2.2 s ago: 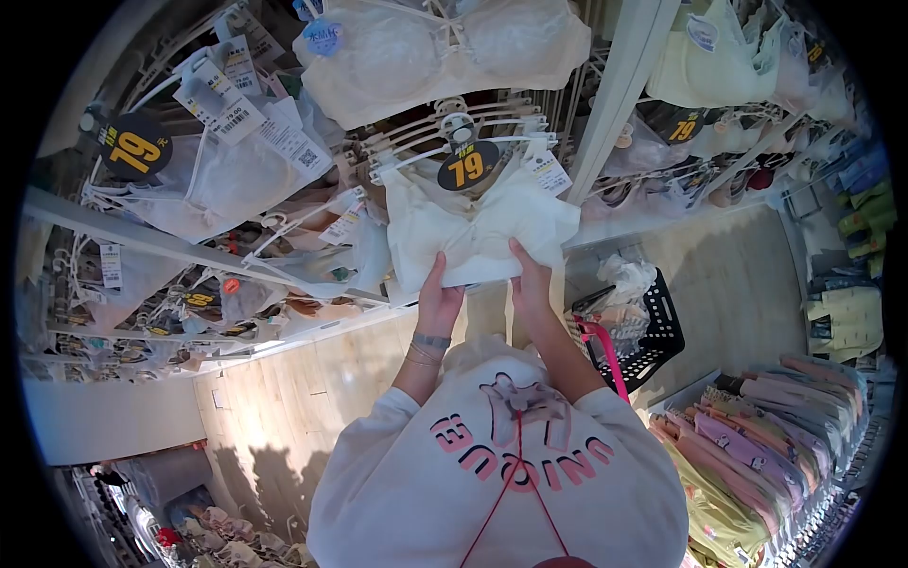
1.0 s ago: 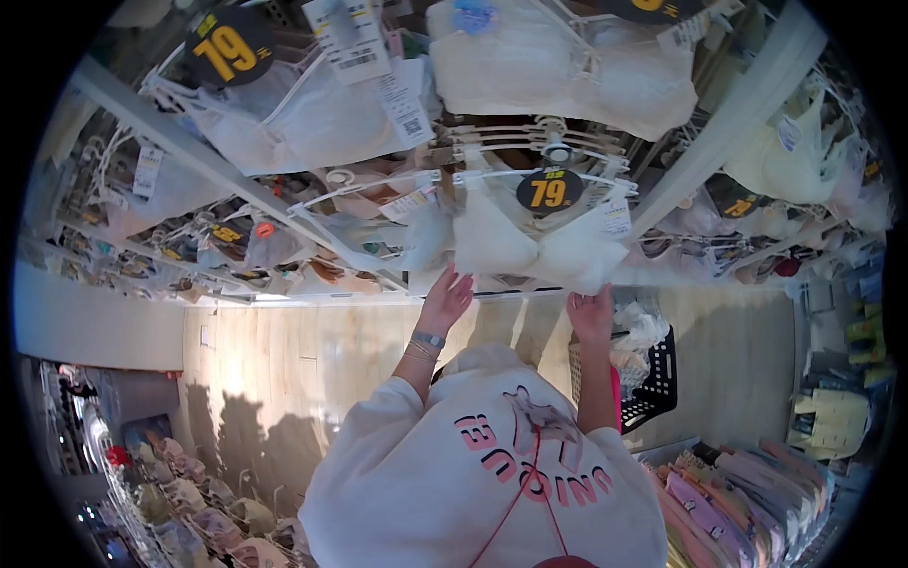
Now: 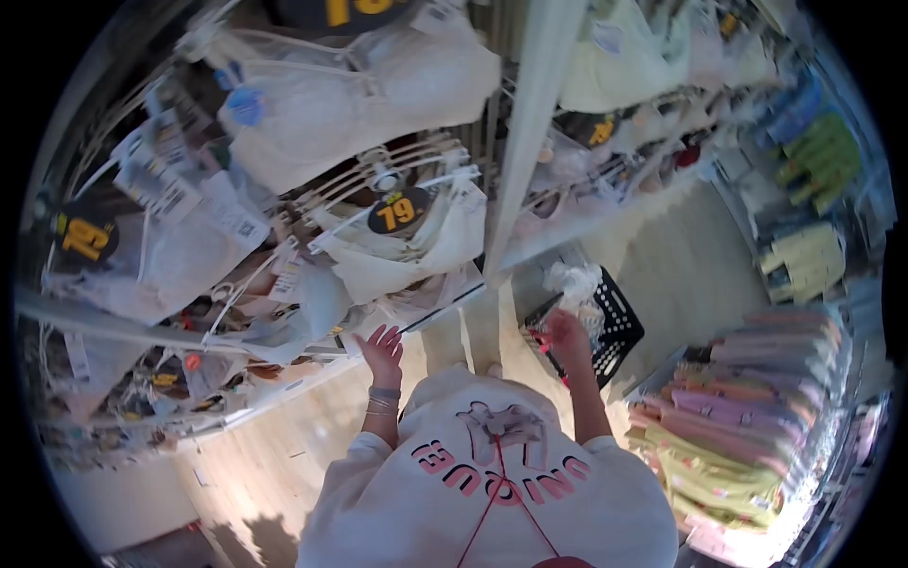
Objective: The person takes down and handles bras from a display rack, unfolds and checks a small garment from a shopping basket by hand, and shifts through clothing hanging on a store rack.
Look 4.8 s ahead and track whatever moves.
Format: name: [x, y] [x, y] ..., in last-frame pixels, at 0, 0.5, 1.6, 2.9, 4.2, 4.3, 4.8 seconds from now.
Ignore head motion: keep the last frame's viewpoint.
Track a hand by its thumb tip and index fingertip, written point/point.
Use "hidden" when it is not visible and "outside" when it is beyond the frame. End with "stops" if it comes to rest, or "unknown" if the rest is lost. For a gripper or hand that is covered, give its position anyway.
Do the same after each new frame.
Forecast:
black shopping basket with pink handle: [593, 324] [584, 325] [607, 331] [646, 272] [693, 233] stops
pale green lace bra: [631, 60] [631, 60] [631, 60] [631, 60] [637, 79] [647, 81] [649, 83]
left hand: [355, 330]/[387, 323] [529, 329]/[530, 327] [572, 360]/[572, 360] [639, 305]/[648, 294] [639, 121]/[626, 104] [653, 124]/[636, 101] [645, 101]/[633, 85]
right hand: [566, 315]/[556, 310] [582, 363]/[582, 374] [595, 368]/[590, 380] [659, 305]/[654, 318] [679, 189]/[670, 182] [689, 170]/[673, 155] [696, 103]/[673, 85]

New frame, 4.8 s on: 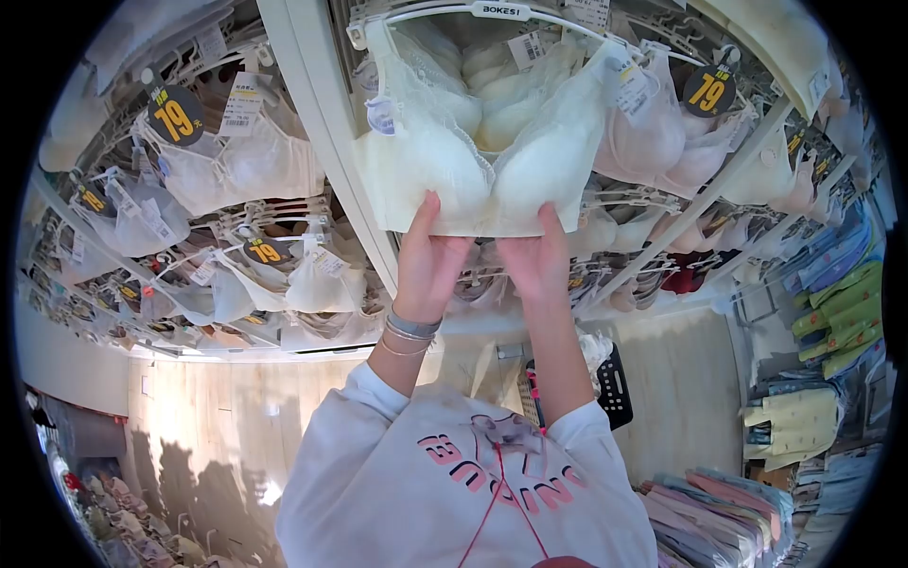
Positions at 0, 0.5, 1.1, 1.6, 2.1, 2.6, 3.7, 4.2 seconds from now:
black shopping basket with pink handle: [596, 383] [596, 383] [596, 383] [596, 383] [596, 383] [596, 383] [618, 363] [617, 377]
pale green lace bra: [485, 170] [488, 159] [484, 135] stops
left hand: [428, 196]/[444, 174] [448, 182]/[451, 168] [445, 265]/[446, 266] [444, 278]/[461, 274] [447, 262]/[449, 254] [446, 253]/[445, 246] [552, 398]/[561, 380] [526, 417]/[527, 413]
right hand: [546, 202]/[534, 174] [534, 184]/[536, 170] [520, 257]/[511, 266] [517, 270]/[507, 268] [507, 270]/[512, 263] [507, 261]/[516, 259] [571, 416]/[562, 428] [548, 425]/[540, 436]

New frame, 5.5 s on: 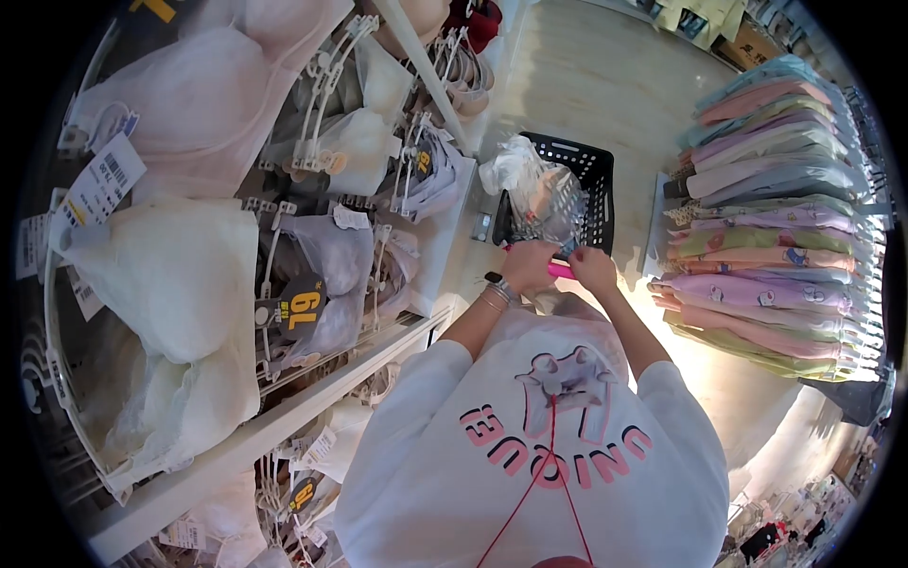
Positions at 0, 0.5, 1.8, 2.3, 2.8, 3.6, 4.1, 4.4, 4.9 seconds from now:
black shopping basket with pink handle: [553, 199] [564, 172] [585, 108] [568, 92] [566, 95] [565, 85] stops
left hand: [556, 273]/[556, 254] [562, 233]/[561, 218] [592, 131]/[586, 124] [594, 117]/[586, 105] [585, 114]/[580, 103] [587, 87]/[580, 75] [415, 14]/[420, 28] [412, 22]/[410, 29] [421, 31]/[416, 34]
right hand: [572, 257]/[576, 260] [583, 215]/[587, 218] [609, 120]/[612, 127] [603, 103]/[605, 108] [603, 104]/[602, 110] [604, 75]/[605, 79] [596, 57]/[597, 62] [595, 58]/[597, 62] [587, 49]/[589, 54]

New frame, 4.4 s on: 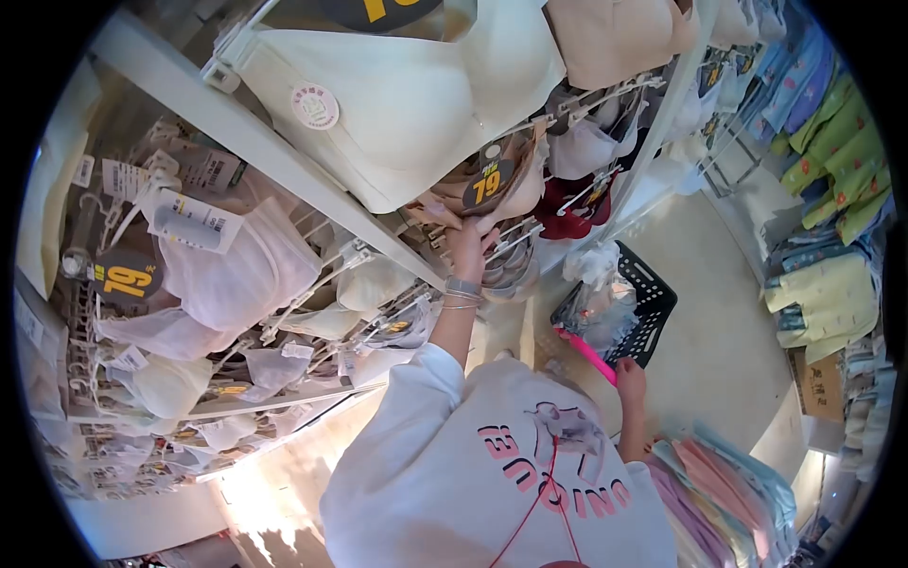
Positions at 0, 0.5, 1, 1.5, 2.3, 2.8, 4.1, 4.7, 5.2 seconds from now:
black shopping basket with pink handle: [614, 310] [615, 305] [619, 301] [619, 301] [619, 301] [619, 301] [619, 310] [612, 309] [599, 323]
beige bra with blue lining: [490, 203] [505, 212] [486, 217] [498, 224] [490, 213] stops
left hand: [474, 214]/[473, 211] [471, 235]/[468, 230] [480, 238]/[473, 229] [480, 235]/[475, 228] [305, 323]/[320, 315] [327, 318]/[319, 313] [429, 341]/[443, 341] [607, 357]/[607, 349] [588, 398]/[587, 395]
right hand: [621, 362]/[621, 363] [621, 352]/[621, 353] [508, 207]/[535, 193] [530, 209]/[540, 210] [358, 303]/[381, 284] [366, 279]/[376, 263] [586, 328]/[591, 324] [614, 373]/[612, 378] [582, 389]/[581, 394]

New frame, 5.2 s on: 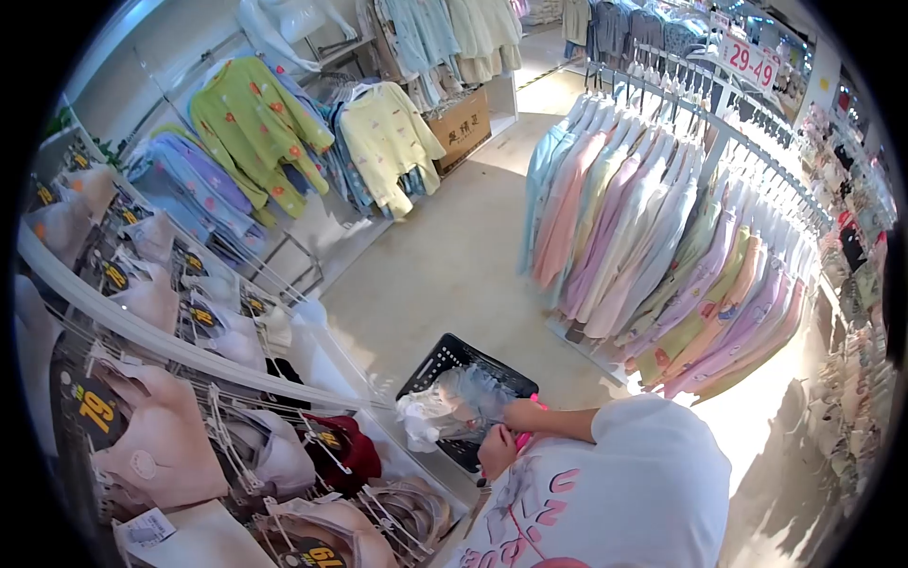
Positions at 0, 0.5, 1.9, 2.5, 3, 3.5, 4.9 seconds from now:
black shopping basket with pink handle: [465, 402] [472, 394] [518, 335] [529, 339] [534, 341] [556, 358] [653, 430]
left hand: [505, 428]/[504, 428] [479, 435]/[477, 433] [443, 305]/[441, 307] [471, 279]/[470, 279] [491, 267]/[489, 269] [533, 273]/[530, 274] [663, 360]/[657, 359]
right hand: [507, 427]/[514, 424] [487, 428]/[497, 429] [436, 344]/[444, 340] [443, 313]/[454, 313] [453, 295]/[463, 298] [489, 292]/[498, 298] [628, 379]/[633, 386]

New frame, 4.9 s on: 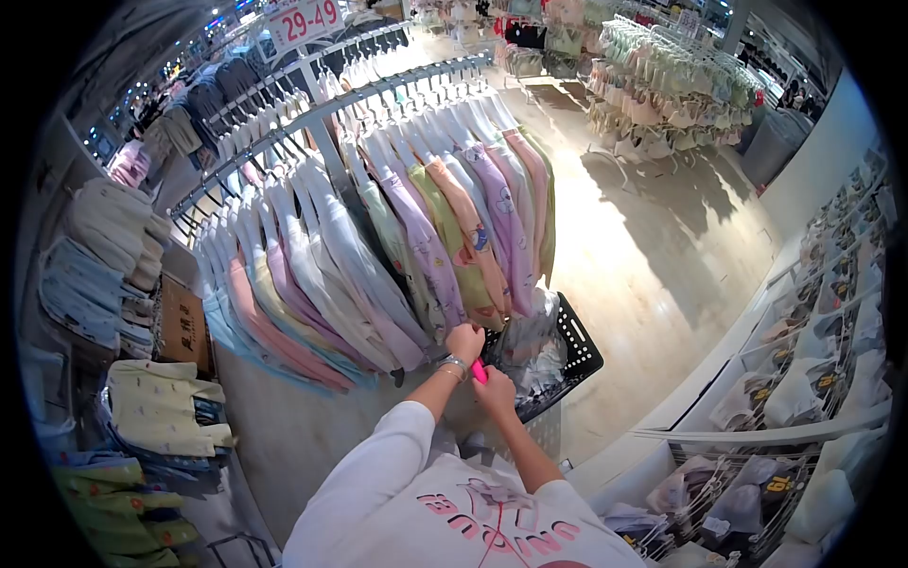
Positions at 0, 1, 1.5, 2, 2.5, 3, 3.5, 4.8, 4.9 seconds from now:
black shopping basket with pink handle: [542, 358] [565, 330] [578, 320] stops
light green printed pajama top: [397, 256] [384, 225] [389, 227] [391, 234] [407, 239] [413, 240] [400, 223] [387, 220] [383, 220]
left hand: [480, 328]/[475, 331] [403, 290]/[411, 301] [436, 298]/[435, 294] [442, 310]/[439, 308] [459, 343]/[466, 343] [450, 323]/[456, 333] [385, 265]/[401, 265] [457, 301]/[448, 304] [453, 299]/[442, 305]
right hand: [475, 378]/[485, 374] [534, 348]/[544, 347] [553, 335]/[562, 337] [554, 317]/[570, 310] [444, 310]/[454, 331] [444, 298]/[433, 312] [446, 316]/[441, 320] [458, 301]/[457, 293] [454, 300]/[453, 292]

